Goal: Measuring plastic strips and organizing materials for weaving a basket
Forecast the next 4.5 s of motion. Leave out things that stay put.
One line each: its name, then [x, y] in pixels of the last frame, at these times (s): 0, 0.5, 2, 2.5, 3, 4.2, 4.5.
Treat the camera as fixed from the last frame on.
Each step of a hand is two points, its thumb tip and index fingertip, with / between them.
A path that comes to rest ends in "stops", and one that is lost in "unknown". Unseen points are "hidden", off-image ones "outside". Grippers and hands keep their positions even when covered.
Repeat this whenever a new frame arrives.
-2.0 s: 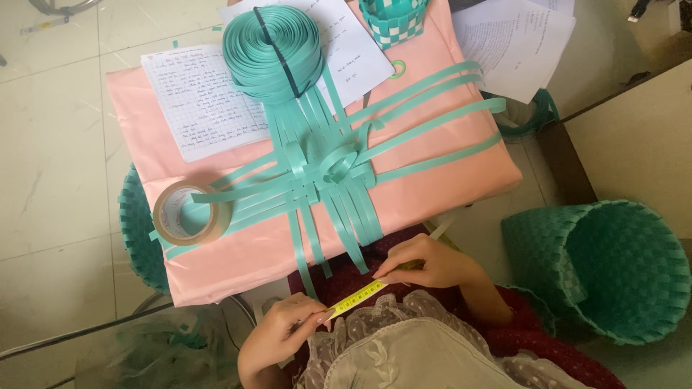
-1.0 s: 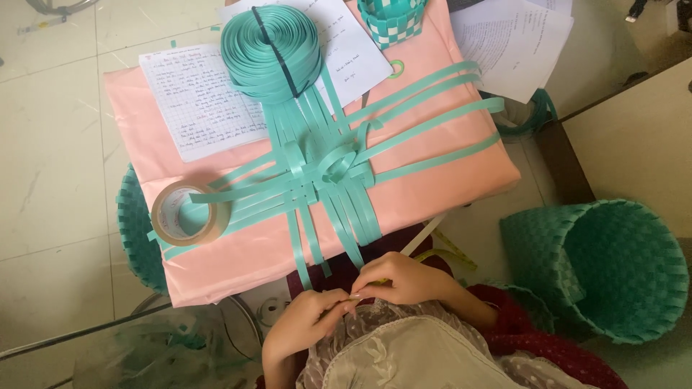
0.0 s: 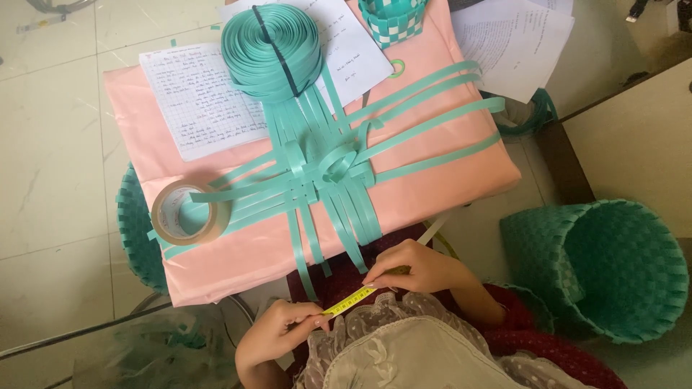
yellow measuring tape: [349, 301] [349, 301] [352, 289] [354, 288] [357, 281] [350, 293] [347, 296]
white plastic strip: [428, 234] [429, 235] [354, 287] [354, 286] [357, 279] [417, 238] [349, 292]
left hand: [323, 315]/[331, 329] [322, 316]/[331, 327] [321, 303]/[333, 313] [322, 303]/[329, 314] [323, 297]/[330, 308] [344, 296]/[351, 308] [325, 308]/[336, 316]
right hand: [373, 285]/[361, 285] [370, 283]/[362, 285] [375, 277]/[364, 271] [379, 269]/[369, 271] [381, 262]/[372, 265] [353, 289]/[344, 287] [367, 289]/[356, 283]

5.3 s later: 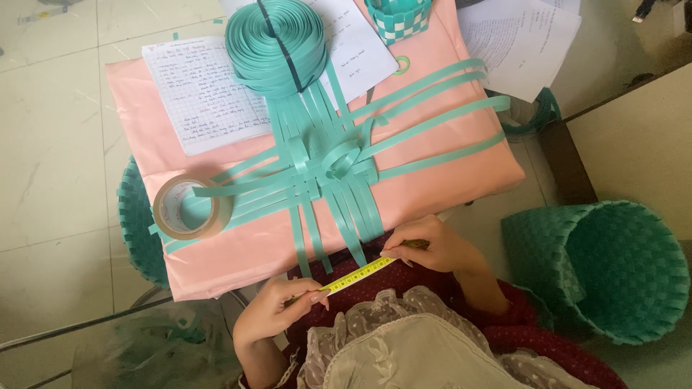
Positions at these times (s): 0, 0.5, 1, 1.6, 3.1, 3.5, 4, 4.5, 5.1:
yellow measuring tape: [357, 276] [342, 293] [351, 292] [354, 286] [352, 290] [351, 290] [355, 275] [361, 272] [355, 274]
white plastic strip: [357, 273] [335, 294] [422, 234] [354, 284] [425, 236] [351, 293] [355, 279] [247, 312] [243, 309]
left hand: [317, 294]/[329, 303] [337, 326]/[344, 294] [340, 296]/[348, 309] [318, 303]/[329, 316] [346, 294]/[352, 309] [316, 307]/[324, 320] [313, 292]/[325, 305] [351, 280]/[353, 282] [337, 282]/[343, 293]
right hand: [388, 254]/[383, 255] [374, 265]/[369, 268] [354, 289]/[346, 286] [383, 268]/[374, 268] [355, 290]/[346, 287] [387, 274]/[375, 271] [390, 254]/[381, 256] [374, 262]/[366, 264] [372, 267]/[362, 265]

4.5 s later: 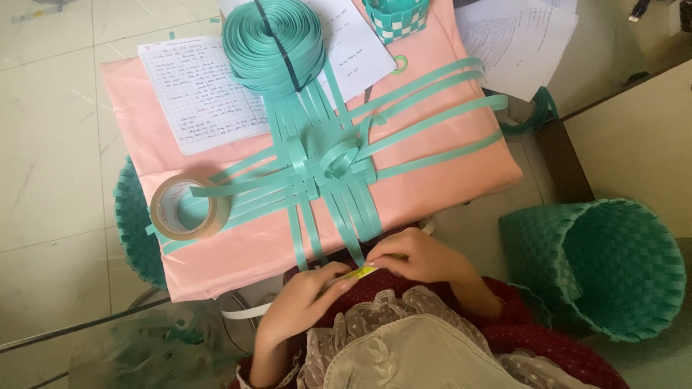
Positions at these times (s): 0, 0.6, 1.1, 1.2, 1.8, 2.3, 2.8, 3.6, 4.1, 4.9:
yellow measuring tape: [360, 272] [354, 275] [357, 267] [357, 267] [357, 273] [358, 276] [360, 271] [347, 290] [359, 280] [358, 273]
white plastic strip: [247, 313] [243, 310] [234, 309] [234, 310] [242, 327] [234, 316] [227, 318] [234, 345] [227, 331] [221, 327]
left hand: [350, 281]/[352, 283] [336, 283]/[343, 294] [323, 284]/[329, 294] [322, 284]/[327, 294] [356, 280]/[365, 283] [343, 285]/[342, 307] [331, 285]/[332, 308] [363, 299]/[367, 299] [338, 291]/[342, 308] [327, 288]/[329, 307]
right hand: [373, 262]/[365, 264] [371, 267]/[361, 265] [388, 249]/[379, 249] [387, 250]/[378, 250] [364, 263]/[358, 267] [377, 266]/[365, 264] [388, 253]/[381, 255] [362, 275]/[356, 277] [378, 273]/[365, 268] [387, 257]/[381, 254]

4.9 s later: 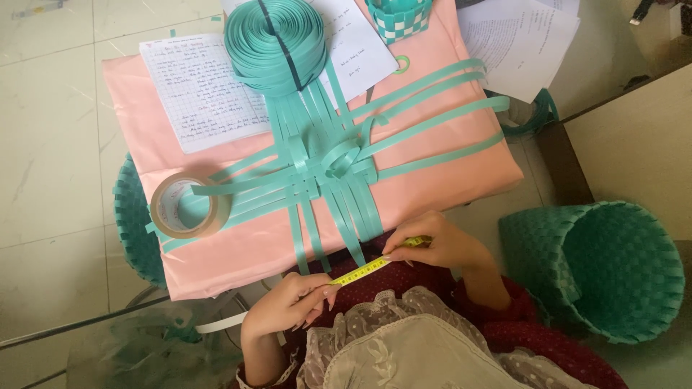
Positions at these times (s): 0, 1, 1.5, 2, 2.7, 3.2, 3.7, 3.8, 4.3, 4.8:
yellow measuring tape: [360, 272] [357, 272] [364, 262] [365, 257] [362, 263] [360, 257] [358, 257] [358, 258] [362, 254] [360, 247]
white plastic strip: [223, 324] [220, 333] [233, 312] [220, 310] [233, 298] [228, 298] [227, 298] [227, 298] [232, 290] [356, 244]
left hand: [329, 287]/[330, 306] [322, 290]/[347, 269] [348, 266]/[346, 284] [329, 269]/[335, 282] [351, 254]/[361, 274] [344, 262]/[355, 268] [333, 256]/[345, 270] [333, 255]/[345, 268] [345, 256]/[350, 267] [327, 258]/[333, 267]
right hand: [390, 256]/[384, 253] [387, 251]/[375, 245] [370, 249]/[358, 246] [392, 244]/[381, 231] [371, 258]/[363, 259] [376, 247]/[369, 251] [383, 244]/[380, 250] [384, 242]/[379, 248] [382, 242]/[379, 248] [423, 199]/[409, 191]

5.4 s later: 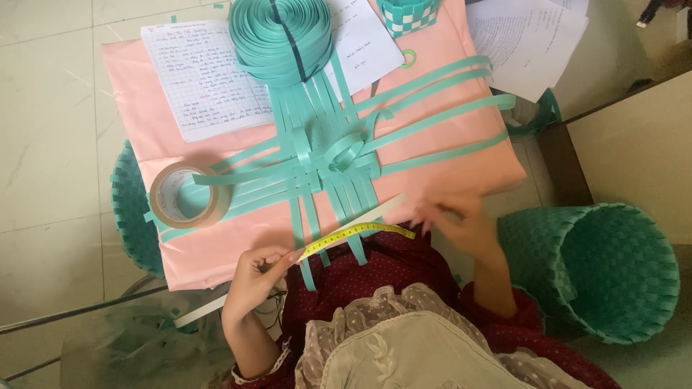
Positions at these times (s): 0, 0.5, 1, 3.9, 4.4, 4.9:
yellow measuring tape: [346, 232] [341, 248] [353, 274] [372, 259] stops
white plastic strip: [341, 230] [347, 239] [336, 269] hidden hidden [646, 266]
left hand: [295, 254]/[300, 263] [304, 260]/[309, 271] [324, 279]/[331, 277] [382, 303]/[393, 294] [388, 301]/[398, 282] [394, 304]/[401, 286]
right hand: [424, 205]/[416, 210] [379, 234]/[373, 234] [366, 250]/[362, 244] unknown

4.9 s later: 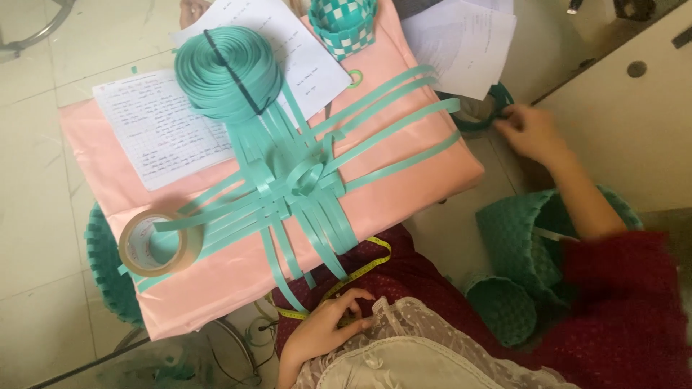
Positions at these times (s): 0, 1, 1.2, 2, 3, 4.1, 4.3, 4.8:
dark teal strapping coil: [487, 111] [486, 117] [475, 109] [485, 58] [356, 130] [354, 130] [348, 130] [394, 88]
white strapping coil: [476, 108] [467, 118] [459, 112] [456, 71] [354, 140] stops
left hand: [369, 319]/[375, 300] [362, 317]/[368, 301] [361, 318]/[367, 301] [362, 318]/[368, 302] [358, 319]/[364, 303] [359, 320]/[365, 303] [356, 321]/[362, 304] [352, 324]/[358, 307]
right hand: [502, 122]/[507, 110] [452, 129]/[464, 127] [455, 124]/[466, 128] [444, 130]/[483, 100] [351, 197]/[349, 143] [343, 169]/[346, 159] [350, 164]/[352, 164] [447, 118]/[447, 111]

